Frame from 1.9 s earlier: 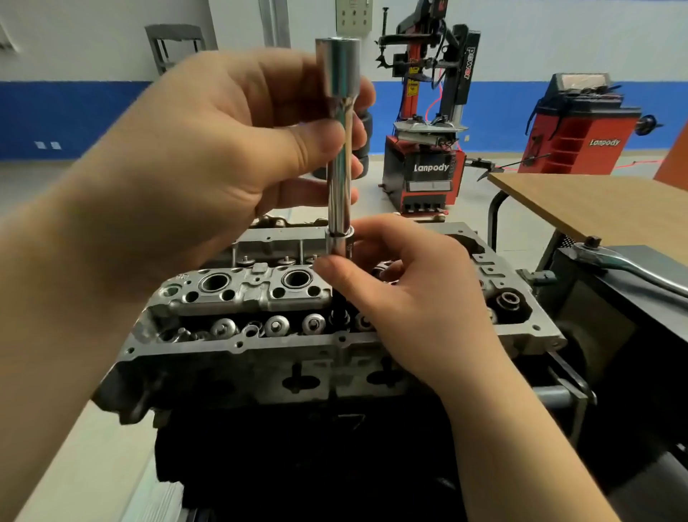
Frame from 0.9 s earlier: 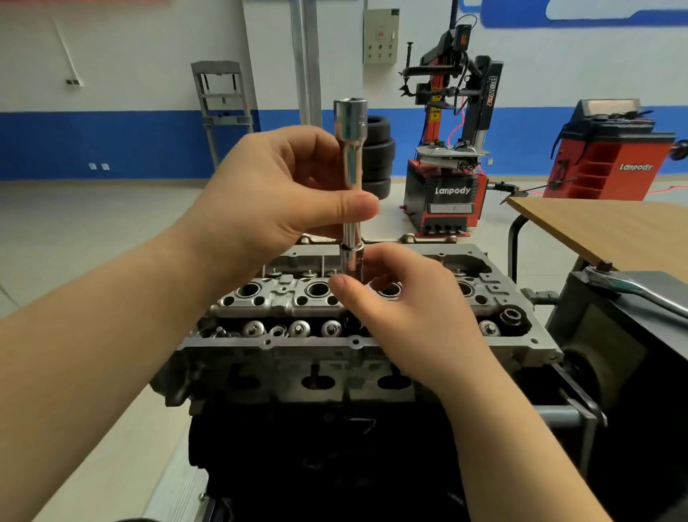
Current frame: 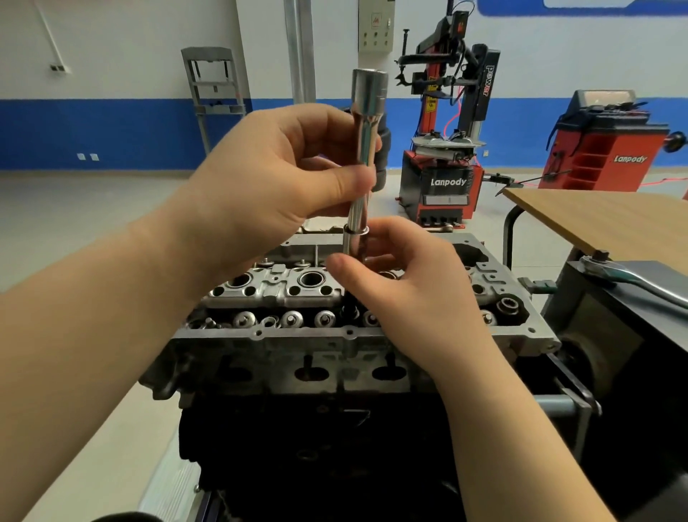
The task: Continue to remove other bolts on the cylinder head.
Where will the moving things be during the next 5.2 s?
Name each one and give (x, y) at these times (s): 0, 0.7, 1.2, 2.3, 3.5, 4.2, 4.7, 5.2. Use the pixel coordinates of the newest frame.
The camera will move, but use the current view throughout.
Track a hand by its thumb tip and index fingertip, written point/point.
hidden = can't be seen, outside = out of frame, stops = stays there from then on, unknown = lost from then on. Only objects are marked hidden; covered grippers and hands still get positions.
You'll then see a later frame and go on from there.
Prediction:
chrome extension bar with black bit socket: (359, 202) (357, 197) (353, 201) (346, 198) (359, 187) (337, 186) (338, 125) (285, 76)
left hand: (363, 181)/(372, 151) (349, 175)/(373, 151) (351, 187)/(365, 155) (367, 191)/(362, 153) (364, 210)/(374, 172) (330, 205)/(348, 179) (332, 144)/(345, 110) (293, 75)/(295, 56)
right hand: (336, 258)/(344, 240) (349, 254)/(342, 253) (350, 257)/(338, 238) (328, 272)/(348, 218) (358, 276)/(359, 196) (391, 251)/(394, 198) (336, 278)/(340, 274) (392, 238)/(382, 241)

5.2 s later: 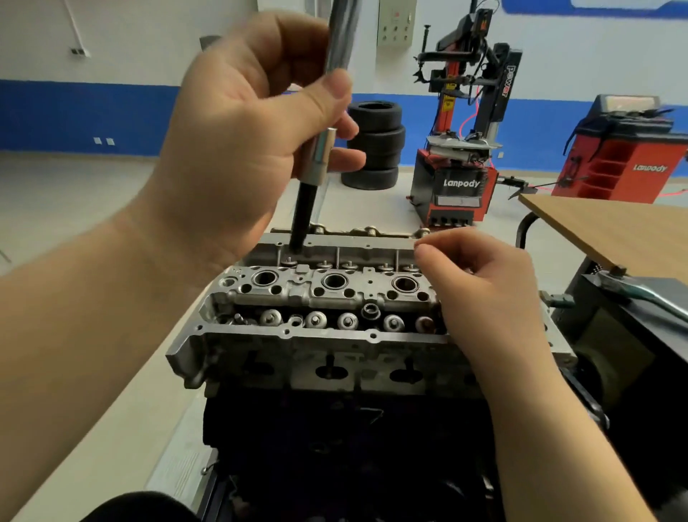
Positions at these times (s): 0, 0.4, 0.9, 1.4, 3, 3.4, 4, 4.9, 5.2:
chrome extension bar with black bit socket: (331, 92) (289, 108) (296, 126) (313, 142) (303, 144) (306, 212) (279, 214) (288, 217) (281, 216)
ratchet wrench with dark handle: (669, 307) (669, 307) (642, 284) (635, 151) (469, 49) (206, 6) (209, 58) (222, 71) (254, 67)
left hand: (340, 93)/(341, 72) (295, 103)/(306, 93) (299, 118)/(312, 104) (324, 120)/(333, 117) (305, 131)/(330, 125) (271, 187)/(311, 195) (287, 242)/(308, 224) (288, 234)/(311, 221) (281, 235)/(302, 218)
right hand: (419, 247)/(410, 251) (612, 256)/(625, 238) (640, 300)/(645, 309) (578, 205)/(601, 205) outside/(305, 74) (290, 108)/(320, 115) (238, 98)/(268, 102) (240, 102)/(255, 100) unknown

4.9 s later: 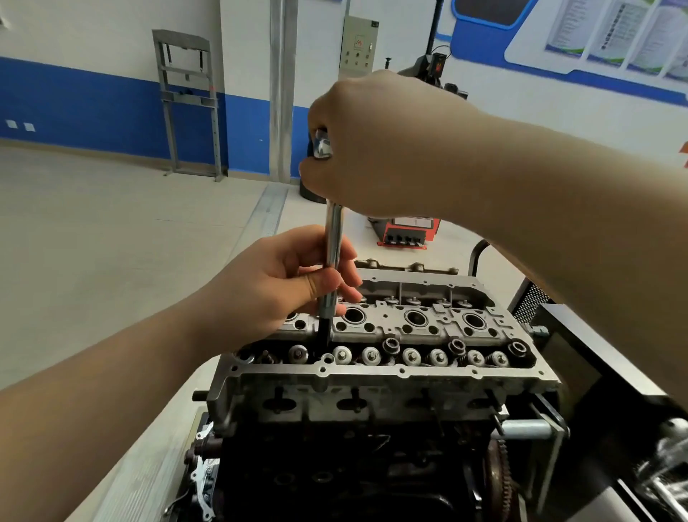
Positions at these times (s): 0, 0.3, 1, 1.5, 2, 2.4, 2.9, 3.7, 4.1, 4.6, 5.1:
ratchet wrench with dark handle: (325, 146) (348, 148) (416, 154) (480, 159) (482, 168) (493, 166) (486, 162) (561, 194) (564, 194) (576, 189) (483, 168)
left hand: (332, 277)/(349, 265) (323, 278)/(347, 264) (354, 245)/(332, 253) (357, 230)/(347, 258) (365, 228)/(351, 252) (343, 233)/(365, 247) (339, 249)/(357, 239) (340, 250)/(353, 240) (344, 254)/(356, 242) (346, 241)/(360, 235) (354, 241)/(360, 226)

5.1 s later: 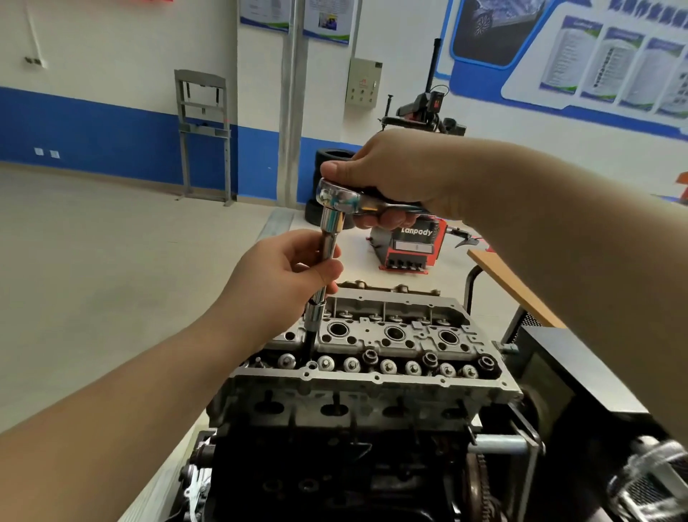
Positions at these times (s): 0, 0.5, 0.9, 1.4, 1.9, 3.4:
chrome extension bar with black bit socket: (320, 280) (321, 278) (323, 279) (320, 275) (299, 271) (315, 275)
ratchet wrench with dark handle: (419, 209) (467, 172) (515, 276) (550, 331) hidden (472, 354)
left hand: (334, 263)/(339, 250) (335, 262)/(339, 249) (333, 255)/(343, 254) (329, 262)/(336, 278) (290, 289)/(302, 269) (323, 273)/(326, 248)
right hand: (319, 164)/(349, 213) (381, 73)/(376, 128) (491, 284)/(474, 263) (544, 338)/(525, 311) (540, 318)/(534, 301) (297, 316)/(299, 310)

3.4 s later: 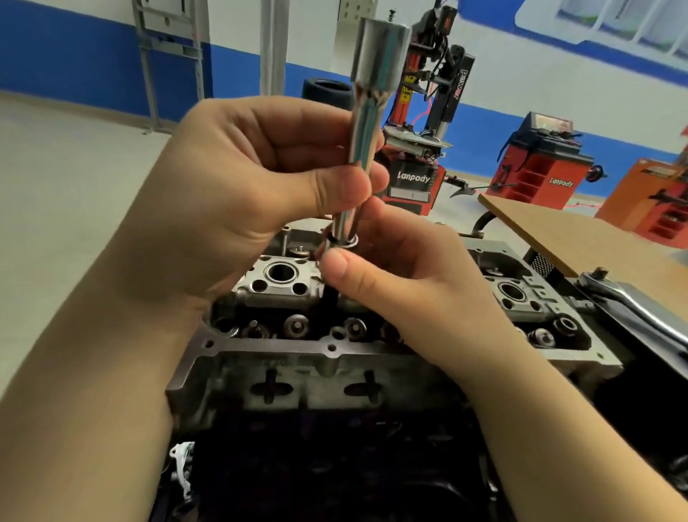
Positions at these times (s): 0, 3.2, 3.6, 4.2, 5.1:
chrome extension bar with black bit socket: (355, 183) (358, 188) (358, 180) (380, 196) (344, 188)
left hand: (379, 173)/(380, 128) (381, 195)/(372, 147) (366, 197)/(376, 158) (354, 247)/(392, 218) (346, 270)/(377, 249)
right hand: (320, 255)/(321, 247) (316, 263)/(327, 255) (327, 256)/(314, 252) (407, 57)/(393, 82) (371, 19)/(331, 68)

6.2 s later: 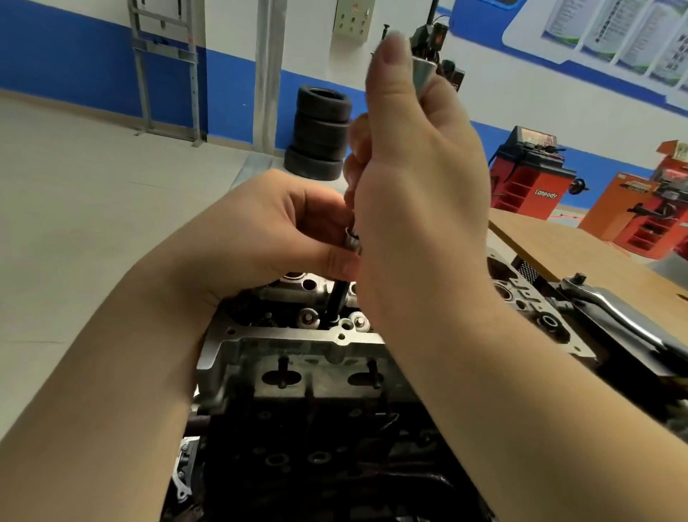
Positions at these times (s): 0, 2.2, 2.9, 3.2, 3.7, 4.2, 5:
chrome extension bar with black bit socket: (357, 221) (366, 198) (373, 196) (370, 195) (379, 193) stops
left hand: (362, 272)/(381, 245) (346, 257)/(374, 224) (350, 264)/(370, 248) (375, 285)/(388, 235) (364, 280)/(385, 236) (352, 265)/(371, 246) (358, 266)/(386, 231)
right hand: (377, 59)/(363, 128) (339, 31)/(369, 105) (361, 30)/(377, 118) (353, 73)/(368, 120) (371, 96)/(377, 125) (359, 130)/(366, 127) (359, 125)/(370, 119)

